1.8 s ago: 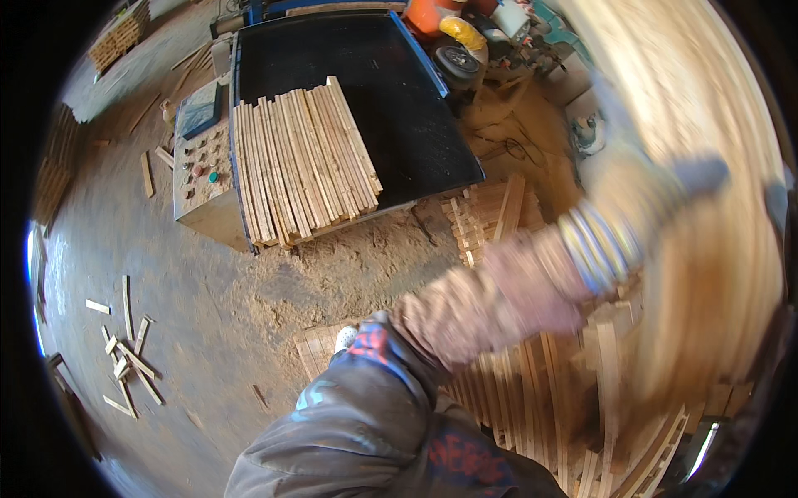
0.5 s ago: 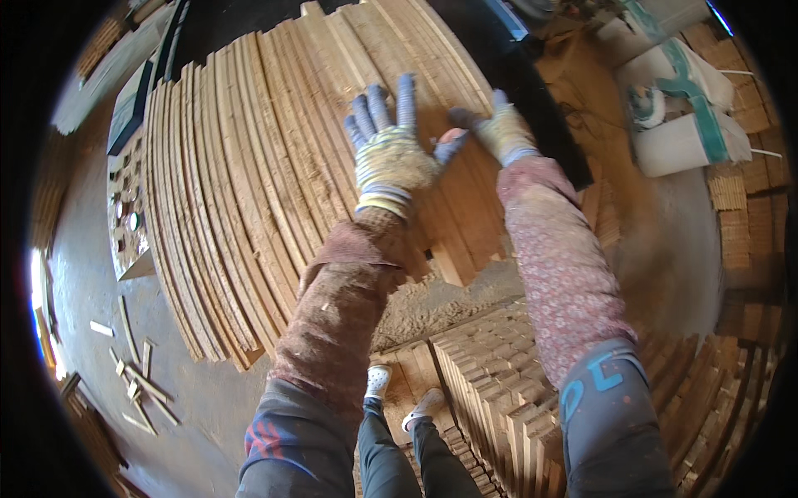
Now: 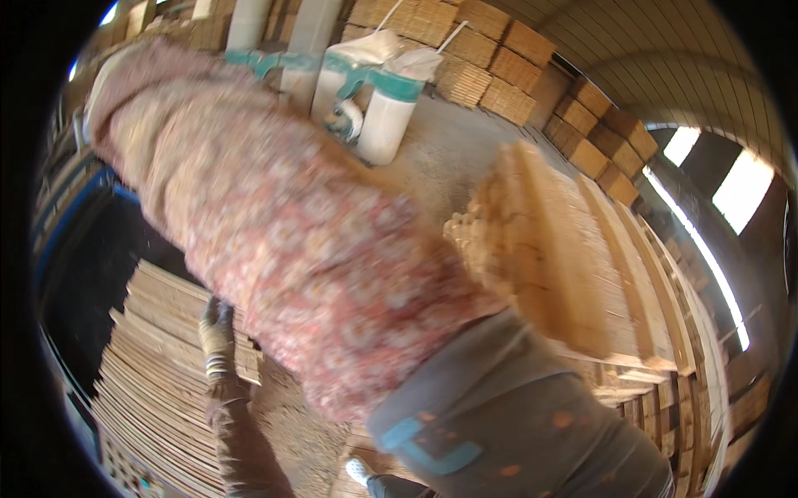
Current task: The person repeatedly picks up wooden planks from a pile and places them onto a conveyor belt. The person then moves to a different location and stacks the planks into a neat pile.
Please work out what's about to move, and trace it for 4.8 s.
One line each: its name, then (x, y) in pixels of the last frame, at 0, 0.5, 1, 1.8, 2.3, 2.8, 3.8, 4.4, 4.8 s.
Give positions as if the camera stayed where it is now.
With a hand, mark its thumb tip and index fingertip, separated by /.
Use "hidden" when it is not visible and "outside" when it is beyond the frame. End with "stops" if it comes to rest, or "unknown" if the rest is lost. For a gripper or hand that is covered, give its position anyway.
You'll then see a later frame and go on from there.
wide bundle of wooden planks: (181, 311) (198, 333) stops
small bundle of wooden planks: hidden (622, 295) (628, 288) (617, 292) (588, 290) (394, 84) (148, 389) (165, 412) (165, 422)
small bundle of wooden planks: hidden hidden hidden hidden (674, 359) (621, 315) (579, 164) (197, 223) (193, 280)
left hand: (227, 304)/(219, 295) (596, 271)/(568, 207) (656, 229)/(636, 228) (674, 255)/(632, 218) (643, 246)/(613, 208) outside (142, 378)/(97, 370) (180, 413)/(147, 413) (182, 420)/(147, 420)
right hand: (171, 222)/(173, 168) (644, 245)/(646, 236) (668, 240)/(663, 238) (670, 225)/(654, 238) (633, 385)/(657, 335) (621, 359)/(654, 287) (674, 289)/(671, 161) (195, 234)/(195, 193) (190, 293)/(206, 260)

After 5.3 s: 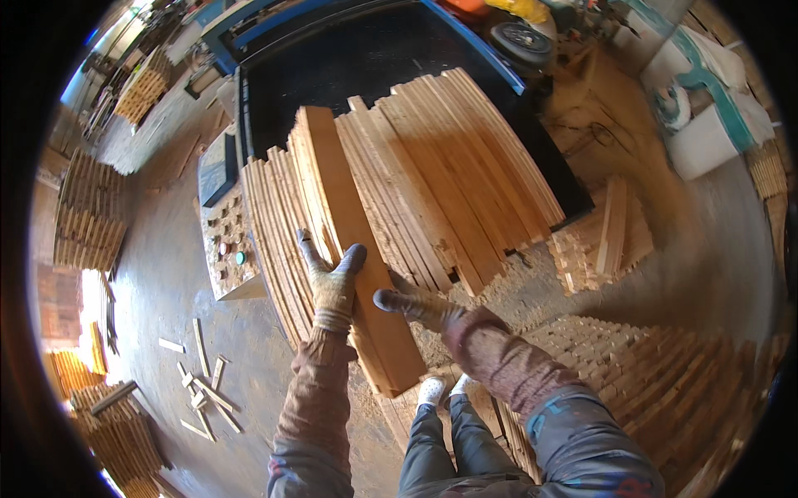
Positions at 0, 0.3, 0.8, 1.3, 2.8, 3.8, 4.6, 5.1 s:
small bundle of wooden planks: (343, 243) (354, 213) stops
wooden plank: (359, 249) (462, 139) (529, 140) (518, 138) stops
wooden plank: hidden hidden hidden hidden hidden (524, 133) (498, 116) (498, 116)
left hand: (358, 250)/(308, 229) (415, 208)/(370, 185) (414, 253)/(382, 222) (415, 252)/(380, 224) (388, 248)/(361, 218) (388, 244)/(356, 221) (259, 252)/(255, 251) (375, 448)/(366, 441)
right hand: (377, 299)/(373, 271) (488, 215)/(494, 167) (522, 176)/(561, 156) (527, 180)/(565, 167) unknown

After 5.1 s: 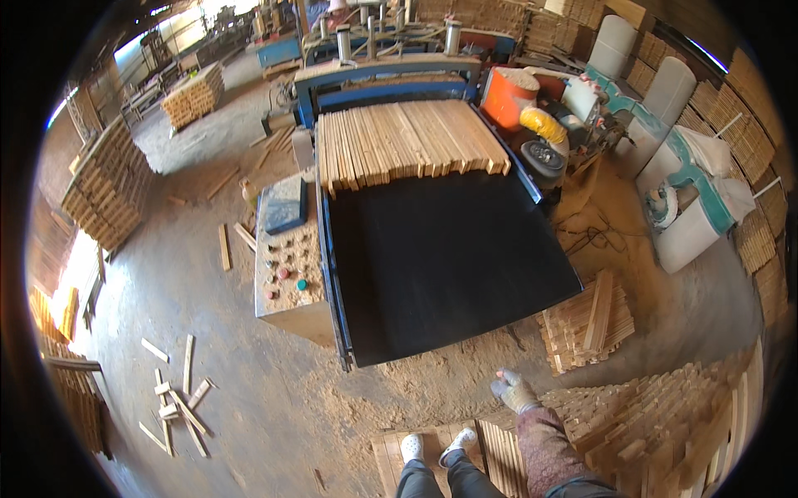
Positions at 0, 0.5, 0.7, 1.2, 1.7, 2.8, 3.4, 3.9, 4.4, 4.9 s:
left hand: (376, 476)/(366, 471) (430, 318)/(427, 322) (678, 399)/(679, 376) unknown
right hand: (490, 385)/(497, 372) (730, 49)/(707, 36) unknown

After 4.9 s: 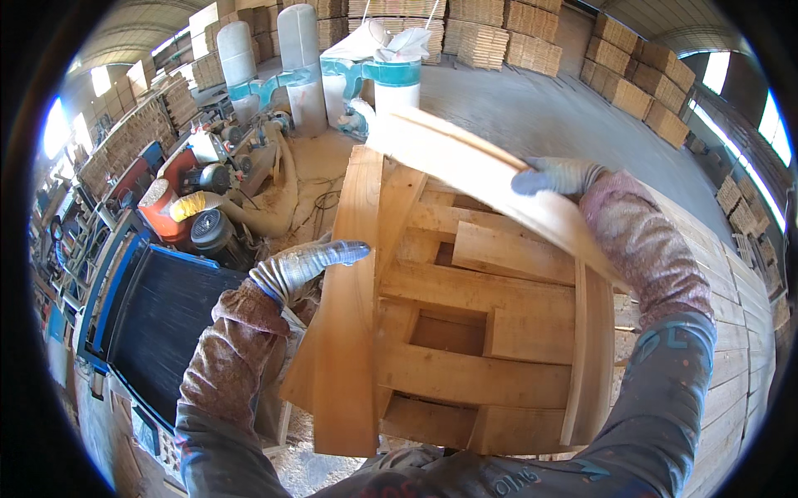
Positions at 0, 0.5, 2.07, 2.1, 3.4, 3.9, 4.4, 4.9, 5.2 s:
small bundle of wooden planks: (349, 299) (404, 306) (481, 313) (481, 314) (190, 365) (201, 451) (202, 440) (205, 457) (199, 454)
small bundle of wooden planks: (499, 181) (526, 166) (555, 344) (554, 345) (178, 346) (197, 435) (203, 422) (202, 442) (202, 442)
wooden plank: hidden hidden hidden hidden hidden (195, 423) (211, 408) (193, 435) (193, 428)
left hand: (365, 247)/(367, 247) (407, 271)/(372, 228) (488, 276)/(471, 247) (491, 280)/(476, 252) (189, 395)/(165, 357) (205, 451)/(192, 452) (216, 452)/(202, 459) (211, 458)/(205, 465) (227, 451)/(213, 458)
right hand: (513, 195)/(514, 168) (528, 190)/(533, 132) (552, 335)/(562, 317) (554, 335)/(563, 318) (195, 339)/(186, 308) (206, 428)/(204, 413) (215, 408)/(223, 411) (200, 429)/(205, 416) (207, 434)/(208, 422)

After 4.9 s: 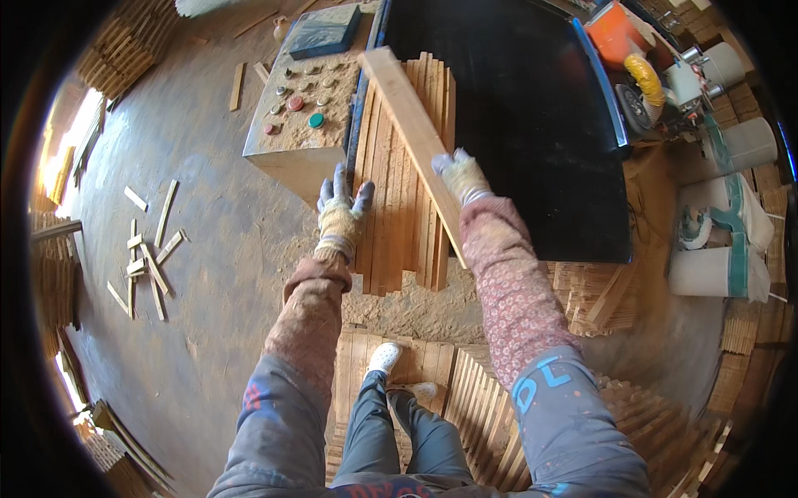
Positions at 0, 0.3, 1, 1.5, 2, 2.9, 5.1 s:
small bundle of wooden planks: (380, 174) (435, 161) stops
wooden plank: (418, 143) (442, 149) (480, 167) stops
left hand: (380, 185)/(349, 164) (431, 242)/(394, 203) (194, 291)/(170, 250) unknown
right hand: (437, 157)/(453, 158) (433, 175)/(447, 167) (401, 336)/(385, 310) unknown

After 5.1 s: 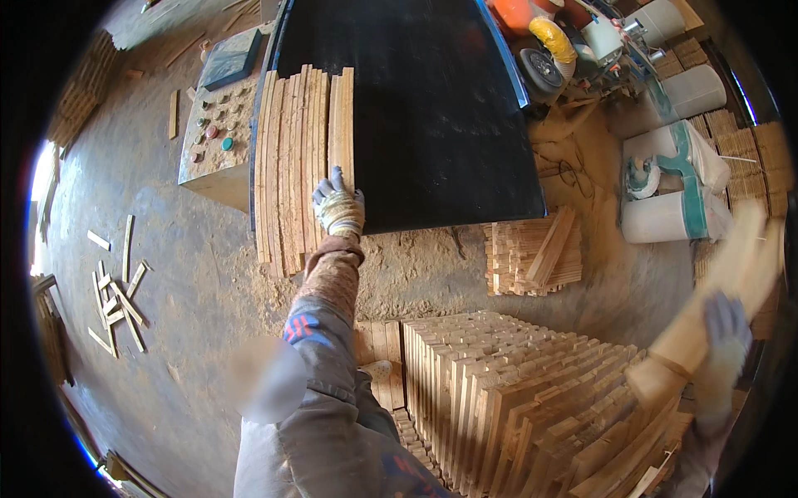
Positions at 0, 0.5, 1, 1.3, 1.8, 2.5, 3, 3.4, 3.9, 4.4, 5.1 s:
few wooden planks: (342, 156) (356, 145) (340, 147) (328, 151) hidden hidden (435, 274) stops
few wooden planks: (711, 305) (395, 156) (363, 153) (469, 279) stops
wooden plank: hidden hidden hidden hidden outside outside (704, 448) (666, 470) (666, 480) (646, 478) (648, 456)
wooden plank: hidden hidden hidden hidden hidden outside (667, 480) (637, 465) (644, 475) (630, 480) (633, 481)
wooden plank: hidden hidden hidden hidden outside outside outside outside outside outside (697, 485)
left hand: (356, 193)/(333, 167) (359, 186)/(338, 173) (355, 189)/(327, 172) (353, 188)/(337, 183) outside (655, 475)/(676, 454) (664, 442)/(657, 431) (642, 467)/(640, 443) (624, 482)/(640, 464) (608, 495)/(659, 446) (671, 425)/(693, 400)
right hand: (706, 333)/(710, 302) (394, 207)/(384, 179) (354, 164)/(362, 169) (552, 136)/(562, 121) unknown

